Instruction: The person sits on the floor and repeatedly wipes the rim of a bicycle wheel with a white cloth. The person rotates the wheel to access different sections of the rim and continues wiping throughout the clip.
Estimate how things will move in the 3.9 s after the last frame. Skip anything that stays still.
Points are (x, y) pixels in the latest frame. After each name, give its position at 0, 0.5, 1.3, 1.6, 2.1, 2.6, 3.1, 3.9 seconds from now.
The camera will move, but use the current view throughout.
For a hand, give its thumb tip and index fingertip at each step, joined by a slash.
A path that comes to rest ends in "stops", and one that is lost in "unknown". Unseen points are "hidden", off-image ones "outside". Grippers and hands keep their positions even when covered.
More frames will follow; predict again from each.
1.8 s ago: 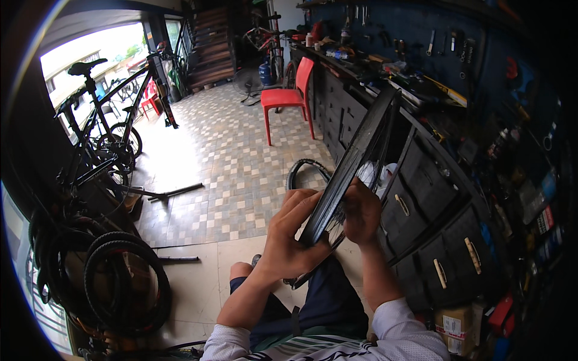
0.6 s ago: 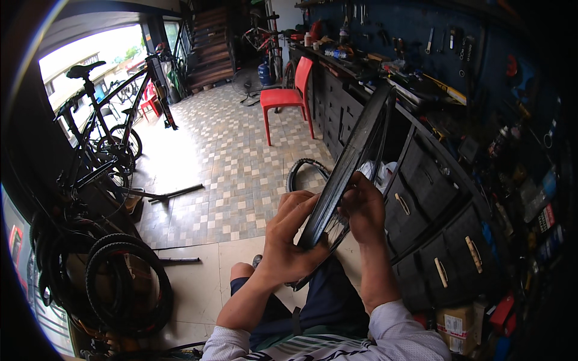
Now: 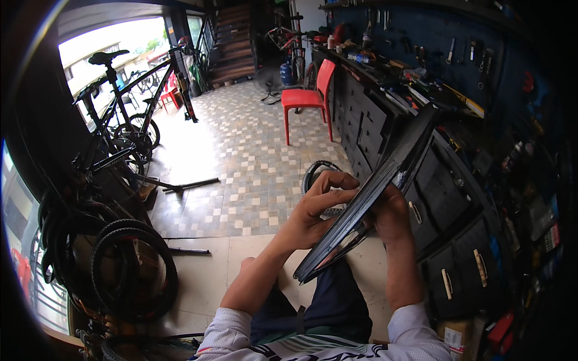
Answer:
black bicycle wheel without tire: (370, 194) (371, 194) (387, 204) (388, 206) (389, 207) (387, 201) (378, 199) (377, 197)
left hand: (349, 220)/(360, 196) (354, 225)/(363, 200) (364, 237)/(366, 224) (365, 241)/(381, 221) (367, 232)/(371, 224) (370, 250)/(387, 234) (369, 250)/(383, 229) (371, 250)/(381, 238)
right hand: (367, 189)/(358, 187) (356, 223)/(362, 207) (373, 234)/(371, 224) (384, 219)/(372, 216) (383, 230)/(374, 221) (384, 226)/(374, 214) (373, 226)/(370, 225) (379, 222)/(376, 221)

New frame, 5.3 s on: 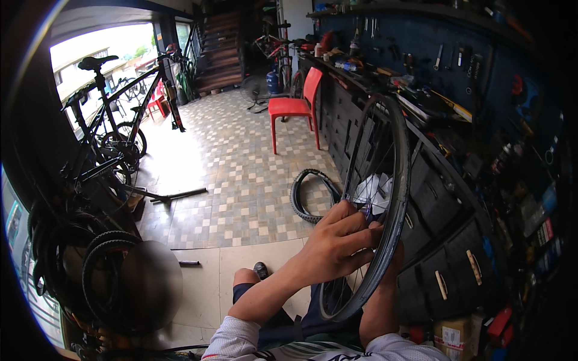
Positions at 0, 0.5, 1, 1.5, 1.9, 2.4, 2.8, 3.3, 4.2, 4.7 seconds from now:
black bicycle wheel without tire: (372, 208) (382, 208) (374, 209) (367, 207) (360, 197) (349, 194) (345, 193) stops
left hand: (370, 253)/(375, 239) (373, 261)/(385, 245) (367, 254)/(375, 237) (359, 254)/(372, 231) (356, 263)/(345, 220) (335, 242)/(337, 196) (324, 241)/(326, 197) (324, 242)/(325, 198) stops
right hand: (379, 239)/(370, 233) (384, 236)/(370, 235) (386, 232)/(378, 212) (378, 225)/(375, 211) (345, 243)/(365, 215) (347, 201)/(349, 199) (335, 212)/(345, 197) (333, 212)/(343, 193) (338, 208)/(339, 200) (348, 203)/(349, 197)

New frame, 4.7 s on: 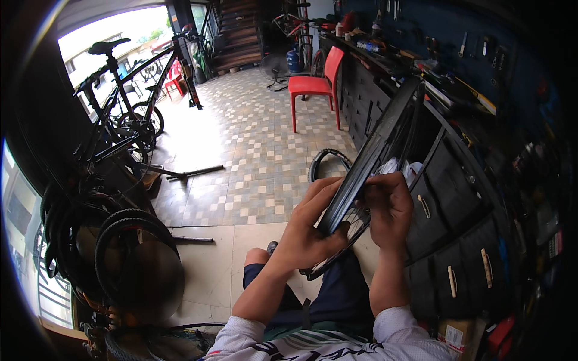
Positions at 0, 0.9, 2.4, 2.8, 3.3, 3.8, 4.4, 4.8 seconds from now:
black bicycle wheel without tire: (363, 177) (368, 172) (372, 178) (372, 178) (376, 177) (376, 177) (382, 179) (386, 181)
left hand: (341, 230)/(347, 178) (337, 213)/(349, 172) (344, 231)/(355, 179) (349, 234)/(359, 179) (347, 229)/(360, 180) (348, 233)/(357, 180) (354, 236)/(366, 183) (361, 236)/(368, 185)
right hand: (368, 187)/(369, 181) (366, 188)/(369, 179) (360, 198)/(370, 181) (380, 183)/(380, 181) (373, 194)/(379, 181) (361, 205)/(378, 183) (361, 204)/(374, 187) (392, 183)/(390, 185)

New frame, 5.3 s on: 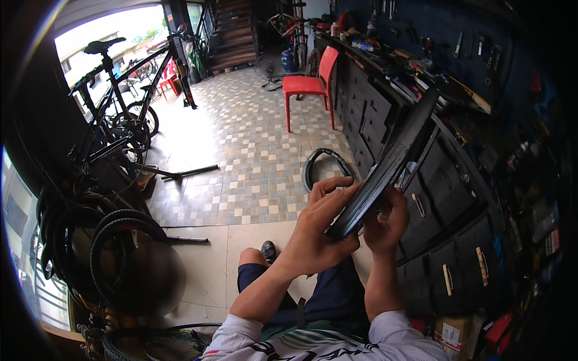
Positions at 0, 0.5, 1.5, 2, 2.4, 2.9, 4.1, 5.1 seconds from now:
black bicycle wheel without tire: (377, 179) (381, 180) (380, 178) (384, 180) (382, 179) (375, 182) (368, 171) (366, 178)
left hand: (360, 238)/(360, 184) (353, 237)/(368, 182) (358, 235)/(363, 186) (362, 239)/(365, 185) (352, 234)/(364, 181) (319, 241)/(338, 194) (319, 232)/(332, 180) (336, 232)/(337, 190)
right hand: (367, 204)/(376, 182) (380, 201)/(375, 198) (361, 205)/(373, 182) (376, 201)/(383, 180) (379, 184)/(368, 186) (395, 168)/(401, 165) (348, 186)/(354, 175) (339, 210)/(366, 183)

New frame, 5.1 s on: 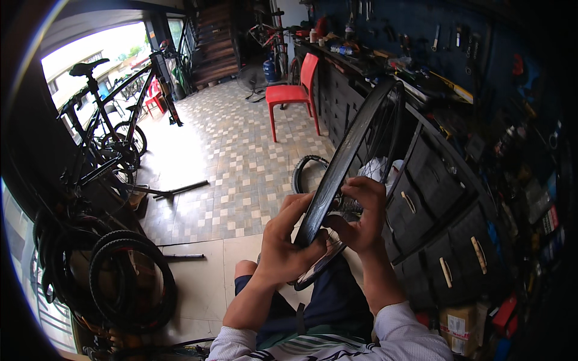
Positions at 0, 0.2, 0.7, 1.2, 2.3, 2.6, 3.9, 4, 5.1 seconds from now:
black bicycle wheel without tire: (347, 180) (344, 178) (348, 178) (363, 179) (373, 189) (377, 189) (375, 186) stops
left hand: (322, 237)/(319, 195) (322, 233)/(320, 189) (326, 236)/(330, 186) (349, 240)/(346, 199) (369, 230)/(382, 211) (370, 237)/(385, 216) (373, 231)/(389, 220) (373, 233)/(390, 222) (375, 228)/(387, 213)
right hand: (323, 215)/(347, 186) (334, 200)/(342, 185) (340, 202)/(340, 184) (362, 183)/(365, 175) (382, 226)/(372, 204) (383, 209)/(366, 208) (386, 204)/(381, 201) (387, 207)/(382, 201) (387, 199)/(373, 191)

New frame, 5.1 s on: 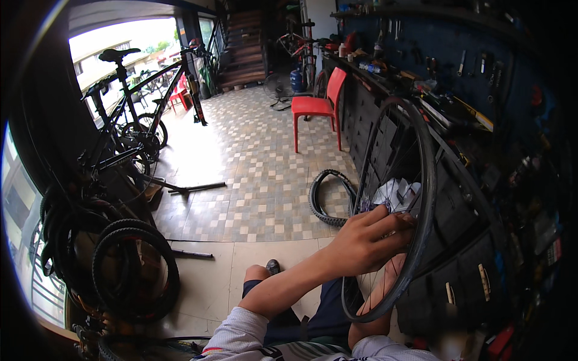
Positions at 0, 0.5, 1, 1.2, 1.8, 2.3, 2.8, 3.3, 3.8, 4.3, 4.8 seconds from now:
black bicycle wheel without tire: (394, 208) (394, 206) (386, 203) (384, 203) (385, 206) (387, 206) (396, 209) (391, 207) (390, 206) (390, 206) (381, 205)
left hand: (394, 249)/(408, 236) (396, 251)/(411, 235) (396, 236)/(398, 225) (392, 239)/(406, 211) (391, 232)/(400, 215) (391, 231)/(397, 214) (401, 251)/(417, 229) (396, 241)/(407, 224) (392, 244)/(406, 226) (391, 246)/(401, 230) (381, 235)/(390, 216)
right hand: (406, 223)/(393, 213) (409, 225)/(398, 215) (403, 218)/(392, 208) (401, 216)/(390, 205) (400, 216)/(389, 205) (405, 217)/(397, 203) (416, 213)/(406, 209) (413, 217)/(402, 209) (408, 215)/(397, 202) (406, 210)/(396, 201) (398, 221)/(397, 195)

